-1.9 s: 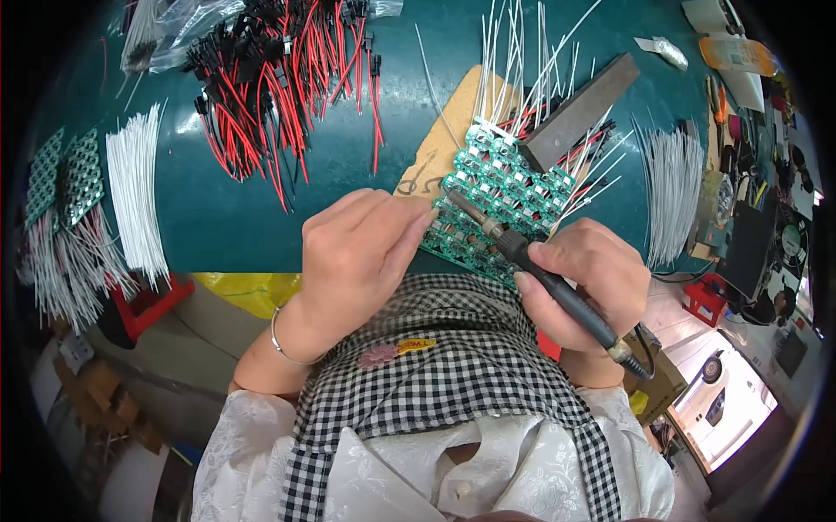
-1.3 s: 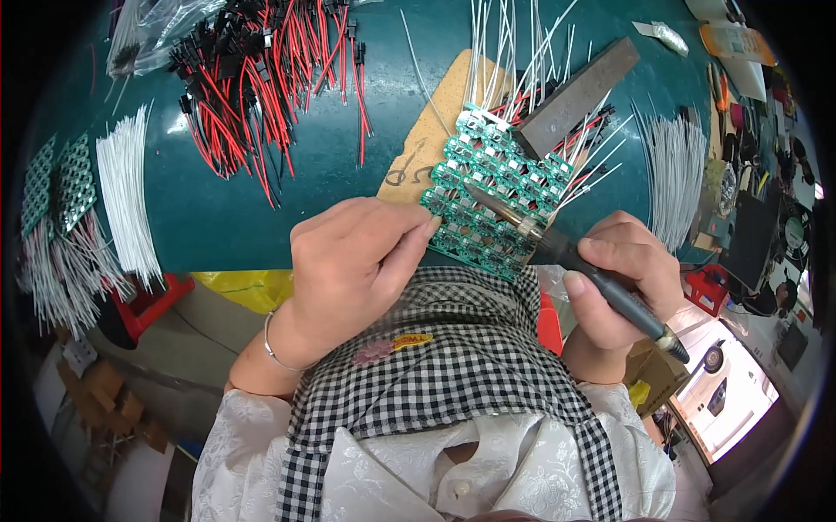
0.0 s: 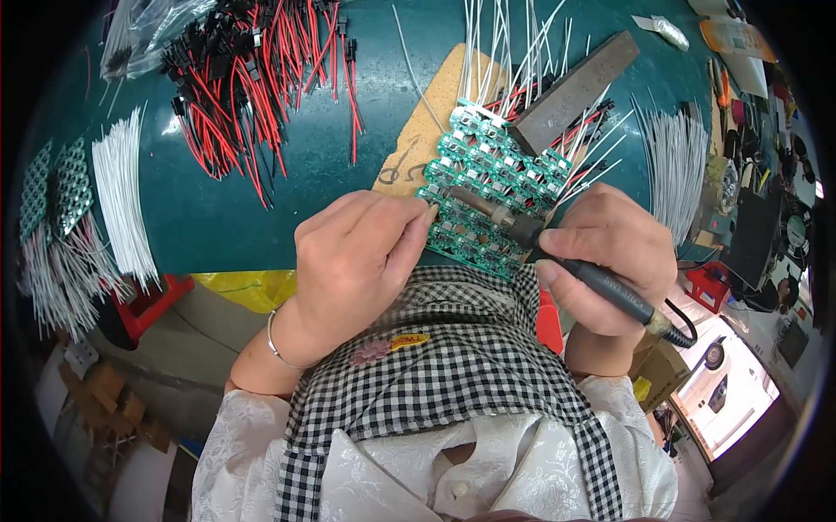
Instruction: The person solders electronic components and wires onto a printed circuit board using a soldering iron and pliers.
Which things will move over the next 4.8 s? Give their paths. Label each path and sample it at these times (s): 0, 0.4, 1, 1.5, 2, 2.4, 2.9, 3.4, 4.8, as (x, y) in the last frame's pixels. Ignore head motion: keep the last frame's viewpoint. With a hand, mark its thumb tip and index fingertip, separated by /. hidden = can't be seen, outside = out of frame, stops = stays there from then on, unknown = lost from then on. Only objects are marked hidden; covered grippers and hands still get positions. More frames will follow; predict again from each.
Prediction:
black soldering iron: (562, 256) (562, 265) (563, 274) (557, 277) (551, 284) (590, 268) (581, 268) (568, 279) (557, 300)
thin solder wire: (438, 201) (439, 214) (445, 208) (446, 209) (451, 211) (460, 219) (461, 214) (462, 218) (467, 220)
left hand: (425, 211)/(422, 211) (420, 225)/(409, 226) (428, 222)/(425, 218) (431, 223)/(428, 218) (431, 221)/(433, 217) (439, 233)/(435, 230) (445, 227)/(442, 222) (441, 227)/(438, 227) (447, 230)/(438, 235)
right hand: (546, 263)/(554, 238) (541, 281)/(555, 244) (543, 269)/(562, 251) (537, 273)/(554, 255) (535, 280)/(551, 262) (575, 277)/(594, 253) (560, 279)/(570, 252) (554, 287)/(561, 262) (544, 291)/(558, 277)

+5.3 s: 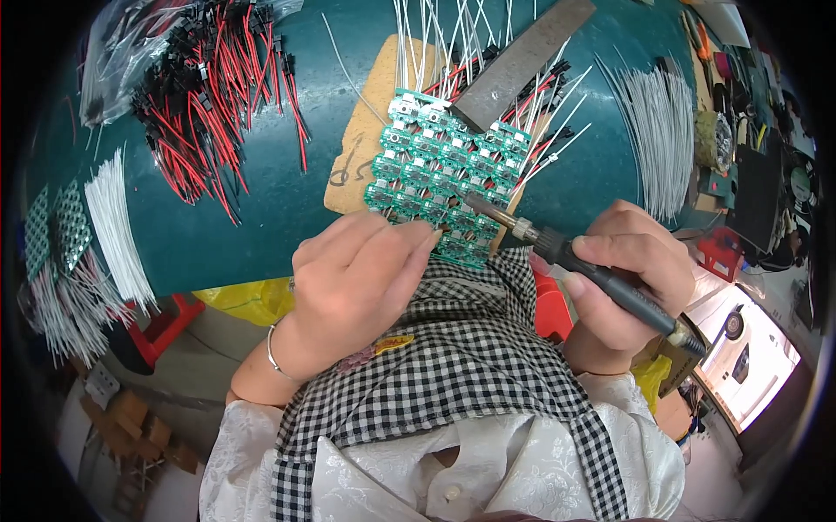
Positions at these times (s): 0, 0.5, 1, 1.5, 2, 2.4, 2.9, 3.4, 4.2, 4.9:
black soldering iron: (581, 265) (570, 256) (568, 253) (561, 267) (578, 271) (562, 276) (596, 273) (588, 262) (610, 280) (579, 282)
thin solder wire: (443, 226) (442, 215) (441, 215) (436, 219) (450, 222) (452, 213) (435, 232) (464, 227) (460, 238) (473, 220)
left hand: (420, 240)/(420, 233) (425, 226)/(431, 221) (422, 230)/(426, 223) (416, 230)/(411, 235) (429, 241)/(435, 227) (432, 223)/(440, 215) (426, 238)/(418, 240) (444, 235)/(448, 232) (437, 246)/(435, 244) (452, 233)/(459, 227)
right hand: (564, 278)/(583, 247) (553, 264)/(562, 236) (555, 275)/(560, 238) (548, 278)/(551, 249) (564, 279)/(582, 251) (544, 278)/(561, 254) (579, 285)/(599, 257) (575, 272)/(587, 242) (595, 295)/(610, 265) (565, 287)/(580, 263)

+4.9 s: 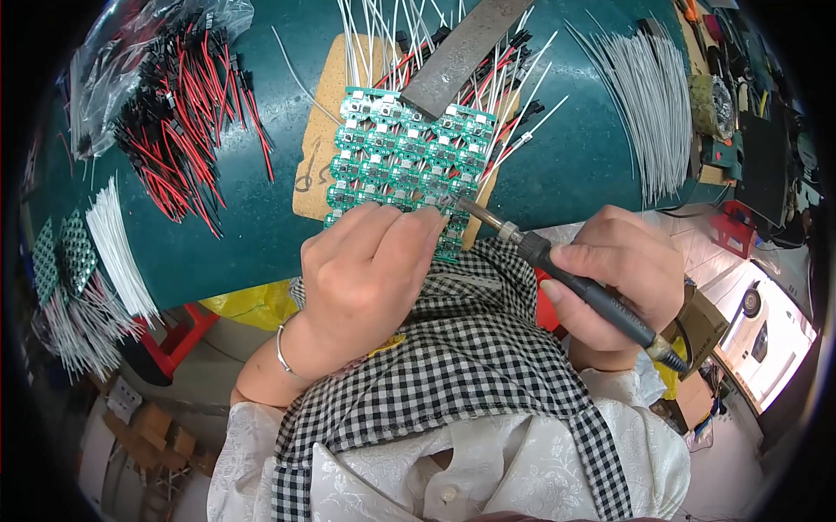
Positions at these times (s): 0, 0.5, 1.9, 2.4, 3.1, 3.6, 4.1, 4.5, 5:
black soldering iron: (564, 273) (573, 270) (594, 255) (492, 213) (473, 216) (520, 195) (495, 195) (552, 194) (516, 207)
thin solder wire: (448, 213) (435, 228) (271, 209) (347, 172) (352, 158) (369, 177) (371, 172) (378, 187) (384, 176)
left hand: (429, 228)/(432, 221) (416, 239)/(412, 239) (264, 221)/(255, 224) (336, 191)/(330, 184) (342, 180)/(332, 178) (358, 198)/(347, 196) (360, 192)/(351, 192) (362, 205)/(348, 205) (373, 198)/(363, 191)
right hand: (550, 279)/(563, 252) (561, 281)/(575, 252) (579, 281)/(599, 235) (476, 225)/(481, 183) (462, 227)/(466, 181) (506, 208)/(508, 164) (488, 212)/(473, 170) (541, 222)/(548, 170) (503, 220)/(511, 181)

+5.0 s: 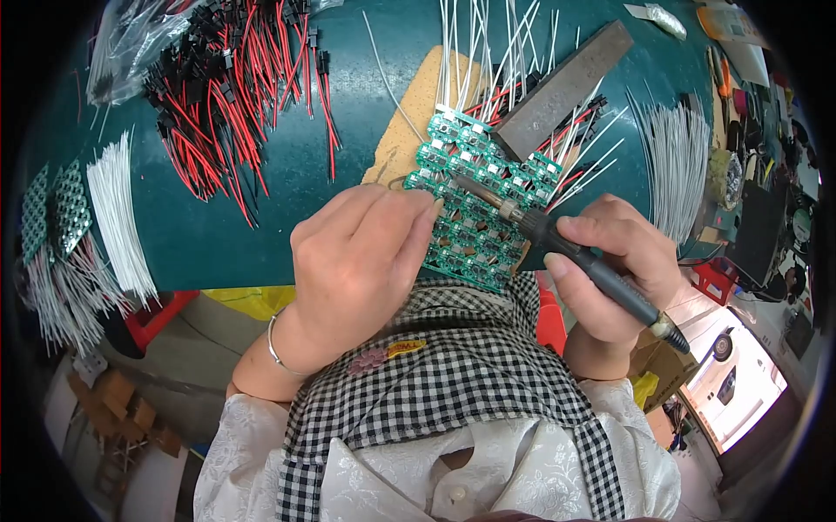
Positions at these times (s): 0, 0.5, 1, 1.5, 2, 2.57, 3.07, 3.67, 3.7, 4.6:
black soldering iron: (567, 251) (551, 263) (579, 259) (590, 250) (578, 255) (589, 265) (570, 277) (597, 259) (596, 259) (606, 277)
thin solder wire: (443, 194) (445, 186) (428, 198) (456, 202) (455, 198) (461, 203) (468, 199) (475, 211) (475, 211) (480, 217)
left hand: (425, 213)/(423, 206) (431, 194)/(429, 194) (418, 212)/(407, 217) (436, 219)/(439, 211) (433, 212)/(431, 214) (444, 218)/(445, 212) (447, 213)/(450, 209) (454, 219)/(461, 220) (454, 218)/(460, 220) (455, 233)/(465, 227)
right hand: (551, 259)/(568, 228) (537, 272)/(557, 242) (564, 269)/(586, 237) (575, 262)/(589, 224) (564, 273)/(573, 236) (570, 273)/(591, 243) (551, 276)/(570, 251) (582, 271)/(595, 238) (582, 270)/(595, 238) (588, 287)/(609, 258)

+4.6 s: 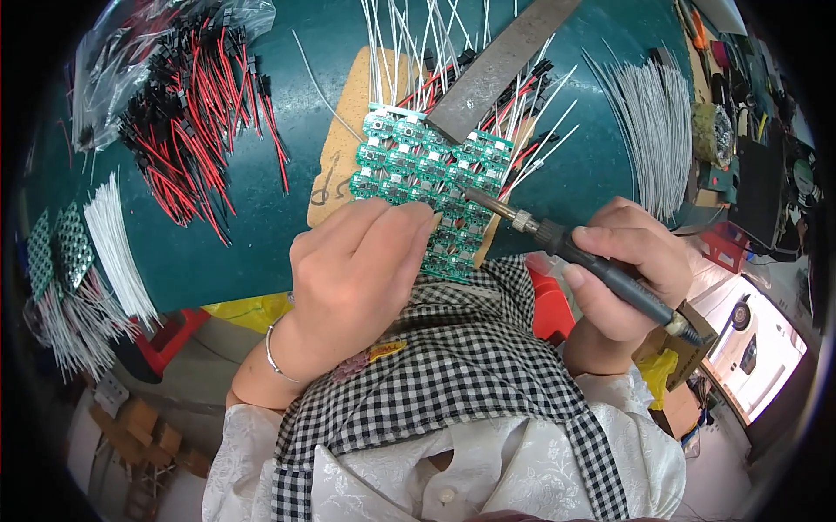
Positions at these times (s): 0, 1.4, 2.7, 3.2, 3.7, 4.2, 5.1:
black soldering iron: (581, 256) (591, 255) (615, 258) (587, 259) (585, 268) (605, 259) (610, 254)
thin solder wire: (440, 209) (457, 213) (451, 220) (463, 206) (461, 214) (479, 215) (395, 207)
left hand: (419, 229)/(422, 221) (434, 220)/(440, 216) (429, 234)/(425, 231) (449, 216)/(455, 211) (436, 228)/(436, 226) (462, 221)/(469, 217) (366, 217)/(361, 218)
right hand: (564, 269)/(581, 234) (574, 268)/(590, 233) (596, 278)/(610, 243) (570, 268)/(584, 234) (570, 273)/(585, 245) (590, 272)/(602, 238) (595, 273)/(615, 232)

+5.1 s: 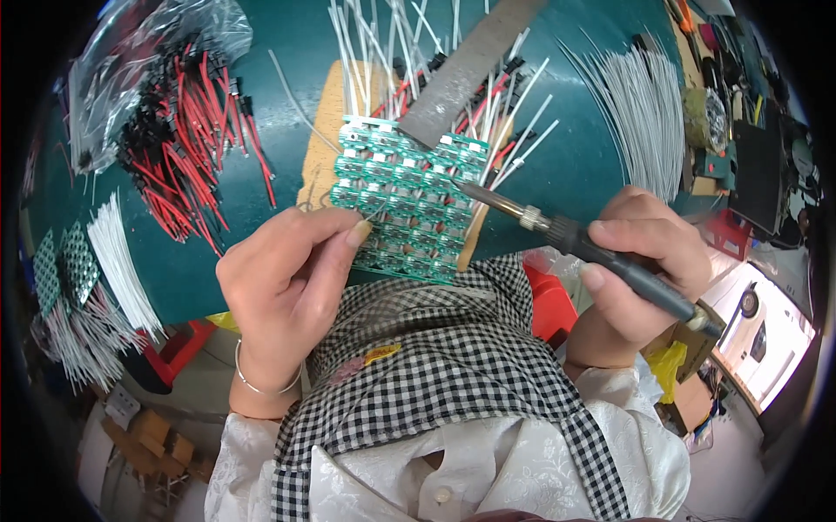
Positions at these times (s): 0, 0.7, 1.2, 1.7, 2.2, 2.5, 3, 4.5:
black soldering iron: (590, 251) (482, 198) (469, 209) (509, 198) (501, 188) (501, 182) (501, 189) (508, 210)
thin solder wire: (375, 217) (352, 164) (352, 159) (358, 185) (367, 171) (371, 174) hidden (374, 178)
left hand: (349, 228)/(343, 229) (341, 182)/(335, 179) (345, 177)/(335, 176) (341, 202)/(334, 202) (358, 185)/(354, 186) (359, 193)/(351, 190) unknown
right hand: (576, 272)/(594, 228) (463, 205)/(463, 166) (455, 222)/(461, 175) (497, 212)/(493, 161) (493, 204)/(478, 158) (494, 207)/(477, 155) (495, 209)/(474, 164) (492, 228)/(494, 178)

